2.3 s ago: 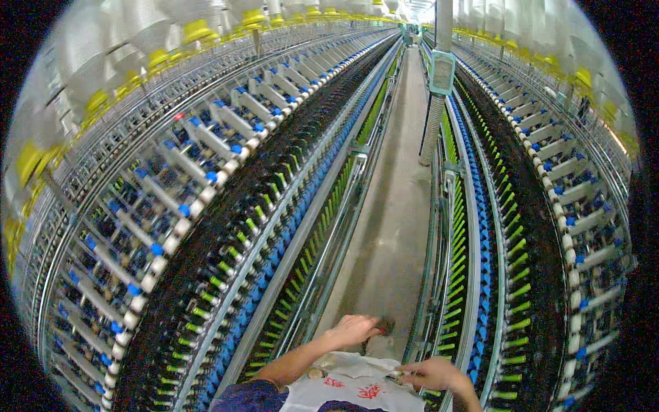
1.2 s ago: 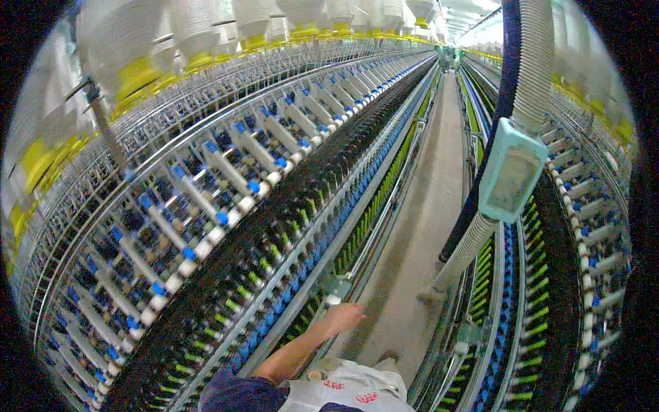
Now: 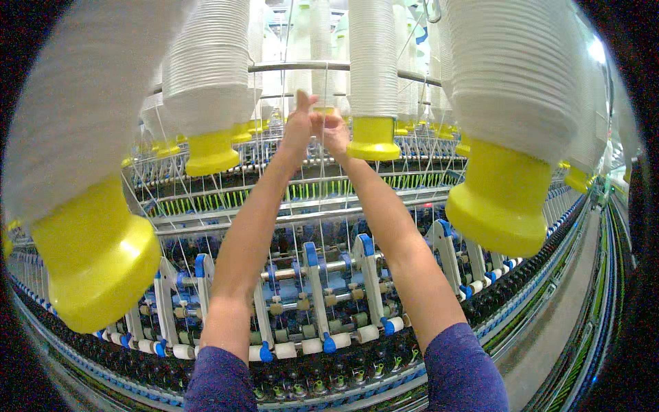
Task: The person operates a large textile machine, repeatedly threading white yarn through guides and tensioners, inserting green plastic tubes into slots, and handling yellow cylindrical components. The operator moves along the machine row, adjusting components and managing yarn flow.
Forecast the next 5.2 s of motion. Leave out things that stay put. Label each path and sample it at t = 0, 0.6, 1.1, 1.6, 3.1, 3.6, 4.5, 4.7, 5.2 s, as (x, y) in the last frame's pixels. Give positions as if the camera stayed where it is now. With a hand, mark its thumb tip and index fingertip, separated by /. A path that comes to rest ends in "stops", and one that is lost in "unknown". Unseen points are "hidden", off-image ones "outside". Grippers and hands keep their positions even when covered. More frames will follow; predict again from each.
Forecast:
thin, nearly empty yellow roving bobbin: (322, 57) (354, 237) (409, 296) stops
full white roving bobbin with yellow base: hidden hidden hidden hidden (334, 99) (312, 86) (312, 86) (312, 86) hidden
white roving strand: hidden hidden hidden hidden (351, 205) (315, 132) (325, 214) (328, 231) (324, 242)
left hand: (328, 115)/(324, 110) (305, 265)/(311, 254) (461, 350)/(478, 338) (541, 321)/(549, 307) (365, 261)/(366, 266) (309, 57)/(308, 57) (328, 223)/(329, 221) (328, 241)/(334, 244) (336, 261)/(338, 270)
right hand: (315, 120)/(315, 115) (382, 263)/(388, 237) (493, 269)/(497, 248) (599, 183)/(604, 166) (317, 135)/(320, 129) (307, 164)/(315, 154) (325, 205)/(332, 191) (330, 225)/(329, 233) (328, 249)/(330, 252)

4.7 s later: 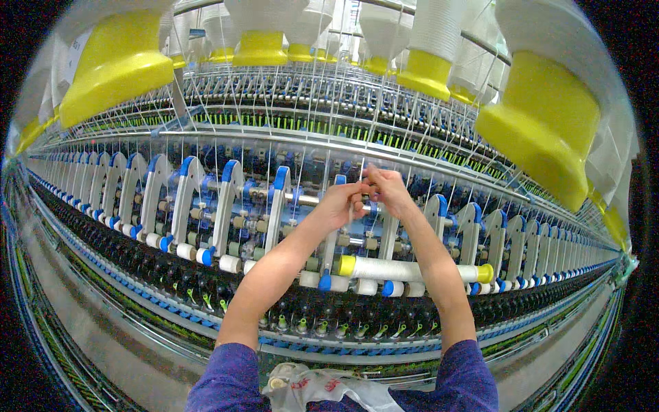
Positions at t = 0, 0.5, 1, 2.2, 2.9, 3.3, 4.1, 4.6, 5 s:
white roving strand: (364, 173) (356, 182) (359, 187) (356, 190) (367, 194) (365, 196) (325, 213) (345, 209) (351, 206)
left hand: (360, 183)/(365, 188) (361, 204)/(361, 214) (339, 235)/(337, 234) (348, 218)/(347, 214) (339, 228)/(347, 221) (341, 229)/(349, 220) (302, 195)/(308, 198) (337, 196)/(343, 210) (345, 219)/(342, 231)
right hand: (367, 167)/(363, 176) (358, 190)/(358, 194) (364, 203)/(371, 205) (373, 181)/(374, 188) (391, 193)/(391, 201) (384, 195)/(383, 204) (346, 215)/(352, 221) (352, 200)/(349, 203) (357, 195)/(358, 199)

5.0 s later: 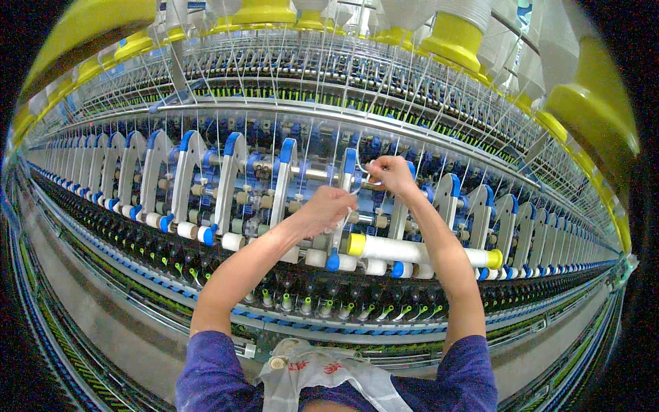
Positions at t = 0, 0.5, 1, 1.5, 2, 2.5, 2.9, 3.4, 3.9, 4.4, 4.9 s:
white roving strand: (360, 181) (352, 200) (351, 205) (356, 184) hidden hidden hidden hidden hidden hidden hidden
left hand: (355, 195)/(351, 207) (342, 227)/(329, 220) (342, 223)/(332, 220) (311, 257)/(302, 273) (326, 381)/(323, 382) (452, 361)/(450, 355) (494, 347)/(491, 342) (539, 348)/(539, 346) (550, 336)/(548, 332) (578, 330)/(577, 329) (580, 321)/(578, 320)
right hand: (366, 170)/(367, 174) (357, 183)/(364, 190) (354, 193)/(360, 197) (352, 201)/(359, 202) (445, 298)/(448, 289) (496, 363)/(492, 367) (483, 388)/(481, 391) (482, 400)/(481, 401) (522, 385)/(520, 387) (536, 392)/(535, 393) (563, 363)/(562, 365)

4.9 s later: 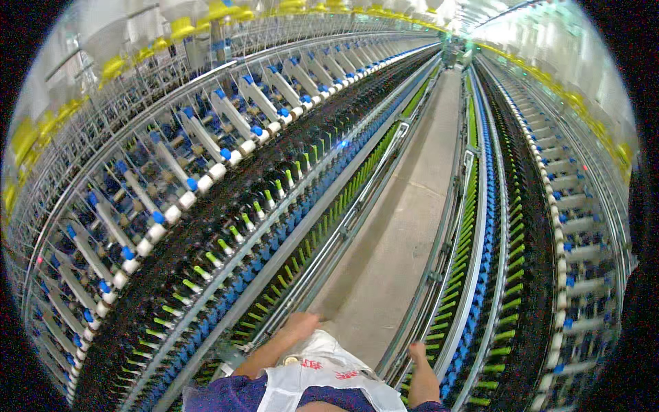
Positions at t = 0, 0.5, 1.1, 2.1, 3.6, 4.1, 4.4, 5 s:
left hand: (319, 326)/(312, 323) (361, 217)/(358, 216) (365, 192)/(360, 195) (356, 149)/(352, 153) (271, 93)/(269, 82) (283, 92)/(281, 86) (299, 106)/(295, 105) (292, 115)/(291, 113)
right hand: (408, 344)/(409, 348) (402, 245)/(401, 248) (340, 127)/(337, 129) (385, 165)/(383, 164) (286, 80)/(278, 75) (299, 75)/(293, 71) (310, 97)/(302, 97) (315, 99)/(304, 97)

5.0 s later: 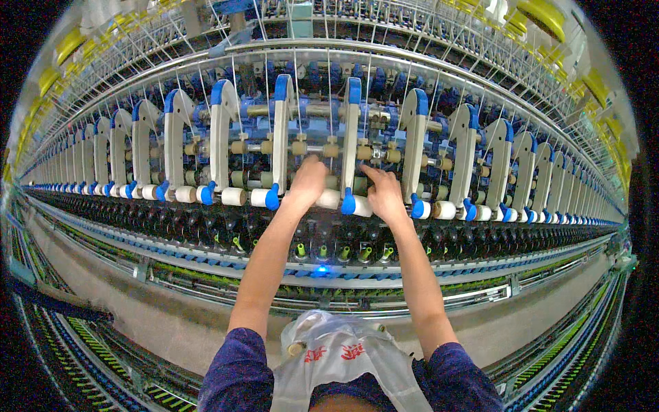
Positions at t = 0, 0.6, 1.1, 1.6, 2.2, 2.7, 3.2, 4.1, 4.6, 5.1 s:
left hand: (317, 179)/(326, 173) (318, 177)/(326, 173) (319, 178)/(326, 174) (390, 190)/(388, 181) (375, 179)/(372, 178) (386, 238)/(391, 223) (320, 280)/(322, 270) (309, 329)/(308, 337) (304, 333)/(307, 338) (338, 315)/(336, 314)
right hand: (375, 186)/(363, 168) (377, 165)/(375, 161) (383, 195)/(375, 172) (414, 247)/(414, 238) (410, 252)/(409, 244) (369, 168)/(367, 156) (309, 160)/(311, 158) (318, 175)/(311, 158) (342, 252)/(331, 240) (372, 337)/(368, 342)

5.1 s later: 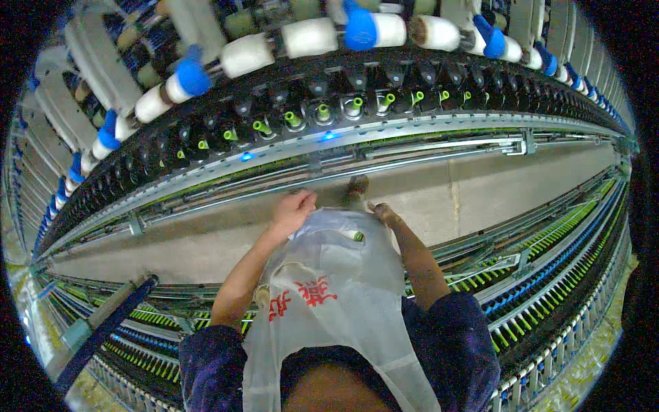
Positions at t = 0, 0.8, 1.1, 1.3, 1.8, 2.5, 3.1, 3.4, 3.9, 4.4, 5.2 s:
green tube wound with white yarn: (354, 106) (354, 106) (354, 106) (354, 106) (354, 106) (354, 106) (330, 112) (326, 135) (316, 128) (326, 122) (266, 195)
left hand: (313, 202)/(313, 198) (317, 201)/(312, 199) (313, 204)/(308, 203) (320, 211)/(315, 209) (323, 215)/(316, 212) (335, 199)/(330, 200) (336, 112)/(317, 96) (287, 104)/(287, 81) (326, 196)/(259, 106) (326, 173)/(278, 118) (273, 196)/(264, 181)
right hand: (372, 201)/(370, 207) (322, 218)/(319, 216) (360, 193)/(358, 193) (363, 200)/(366, 201) (419, 212)/(422, 210) (333, 165)/(332, 157) (334, 163)/(332, 156) (360, 187)/(380, 145) (343, 138)/(324, 120) (328, 125)/(330, 137) (409, 82)/(402, 89)

